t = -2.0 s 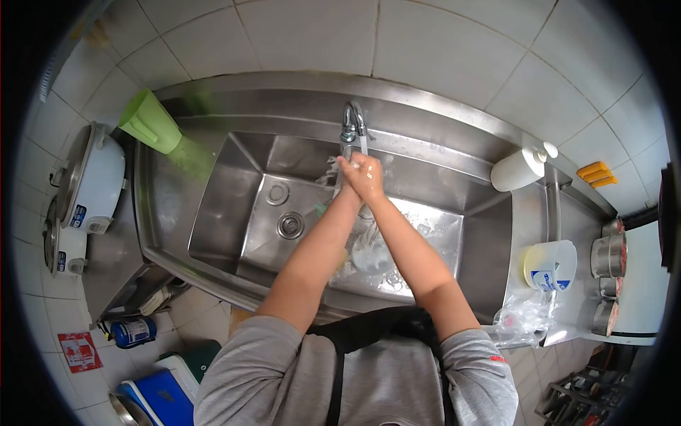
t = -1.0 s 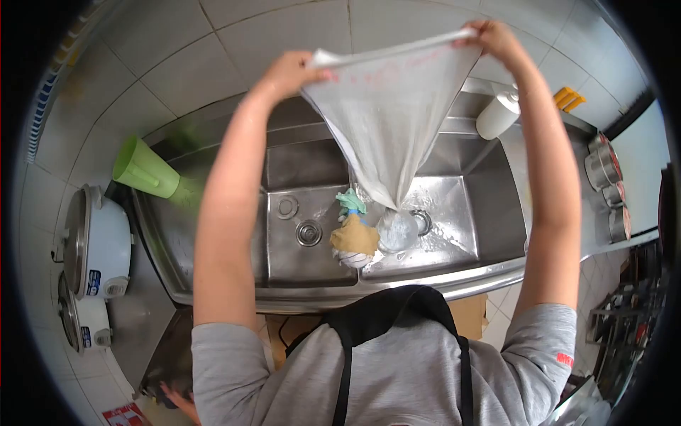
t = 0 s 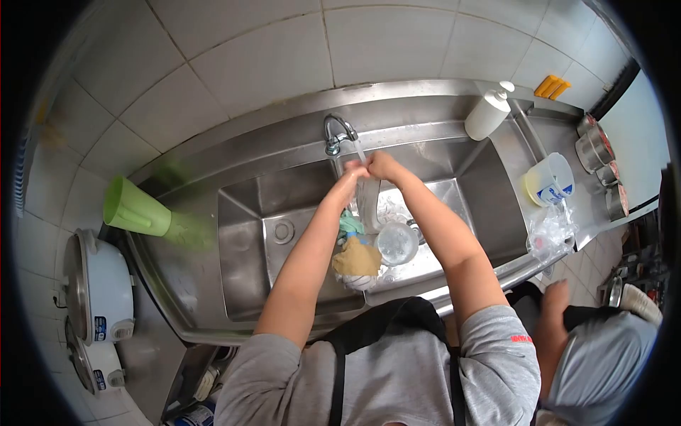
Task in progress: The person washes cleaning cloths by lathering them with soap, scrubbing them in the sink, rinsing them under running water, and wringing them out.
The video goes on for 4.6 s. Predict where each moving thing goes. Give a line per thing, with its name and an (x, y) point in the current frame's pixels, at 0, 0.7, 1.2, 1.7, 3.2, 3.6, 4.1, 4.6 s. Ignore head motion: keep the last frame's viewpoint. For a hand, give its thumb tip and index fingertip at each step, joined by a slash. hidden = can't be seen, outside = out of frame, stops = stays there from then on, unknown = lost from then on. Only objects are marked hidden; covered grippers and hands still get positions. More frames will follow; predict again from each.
white cloth with pink print: (367, 194) (390, 154) (357, 162) (367, 170) (395, 179) (407, 210) (392, 212) (374, 200)
left hand: (367, 175)/(361, 163) (371, 170)/(370, 165) (345, 160)/(343, 143) (354, 151)/(371, 155) (376, 162)/(368, 152) (440, 231)/(441, 230) (403, 215)/(395, 203) (299, 253)/(294, 240)
right hand: (362, 171)/(365, 171) (417, 110)/(417, 108) (358, 187)/(359, 175) (356, 199)/(353, 188) (422, 157)/(423, 147) (380, 197)/(384, 192) (383, 182)/(384, 192) (393, 158)/(382, 169)

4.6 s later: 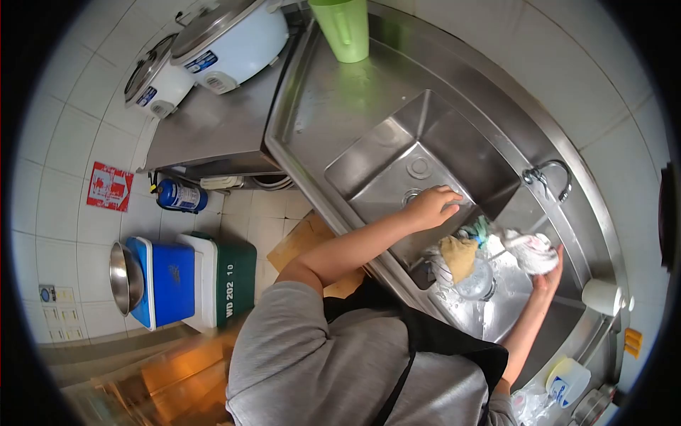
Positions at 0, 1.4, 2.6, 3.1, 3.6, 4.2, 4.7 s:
white cloth with pink print: (532, 252) (320, 120) (325, 134) stops
white cloth with dark stripes: (438, 268) (438, 268) (438, 268) (438, 268) (503, 288) (450, 257) (460, 265)
yellow cloth: (459, 256) (459, 256) (459, 256) (456, 254) (519, 271) (477, 274) hidden
left hand: (458, 212)/(462, 199) (419, 191)/(427, 177) (522, 214)/(526, 196) (456, 237)/(451, 227) (513, 293)/(512, 286) (477, 279)/(473, 276) (460, 271)/(463, 263)
right hand: (560, 243)/(548, 239) (353, 98)/(354, 103) (527, 226)/(524, 230) (459, 273)/(475, 257) (519, 293)/(533, 279) (466, 281)/(465, 276) (466, 280)/(467, 276)

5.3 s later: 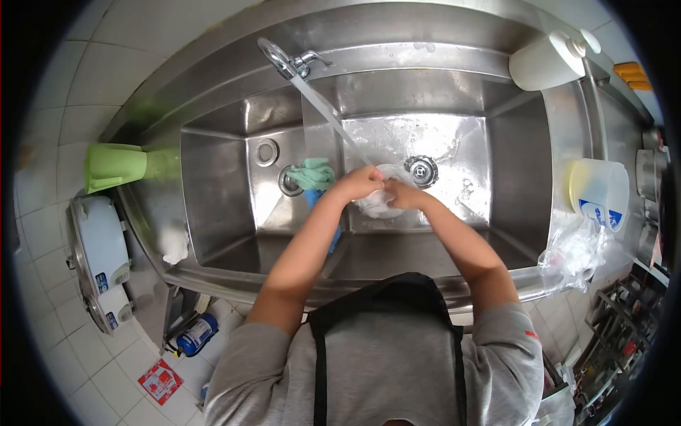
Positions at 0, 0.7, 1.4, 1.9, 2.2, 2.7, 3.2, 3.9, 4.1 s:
white cloth with dark stripes: (381, 195) (382, 188) (381, 200) (382, 187) (379, 198) (383, 181) (376, 182) (584, 131) (563, 148)
left hand: (382, 185)/(381, 176) (368, 192)/(364, 183) (369, 202)/(367, 193) (370, 200)/(364, 188) (392, 198)/(387, 186) (381, 193)/(375, 180) (368, 192)/(358, 172) (402, 208)/(394, 192) (380, 204)/(379, 191)
right hand: (386, 200)/(380, 188) (384, 191)/(381, 186) (382, 188)/(382, 192) (382, 191)/(383, 188) (374, 194)/(374, 187) (374, 197)/(378, 181) (374, 186)/(382, 181) unknown

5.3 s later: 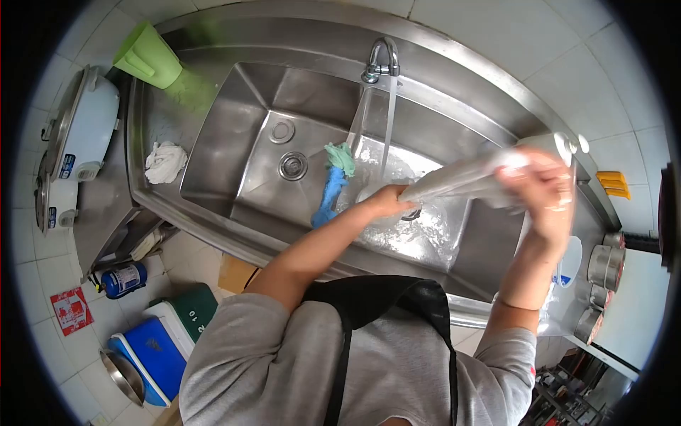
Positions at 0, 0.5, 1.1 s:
white cloth with dark stripes: (463, 179) (417, 197) (378, 197)
left hand: (417, 209)/(415, 194) (383, 200)/(378, 188) (371, 205)/(369, 188)
right hand: (505, 171)/(500, 169) (440, 198)/(435, 193) (374, 204)/(374, 200)

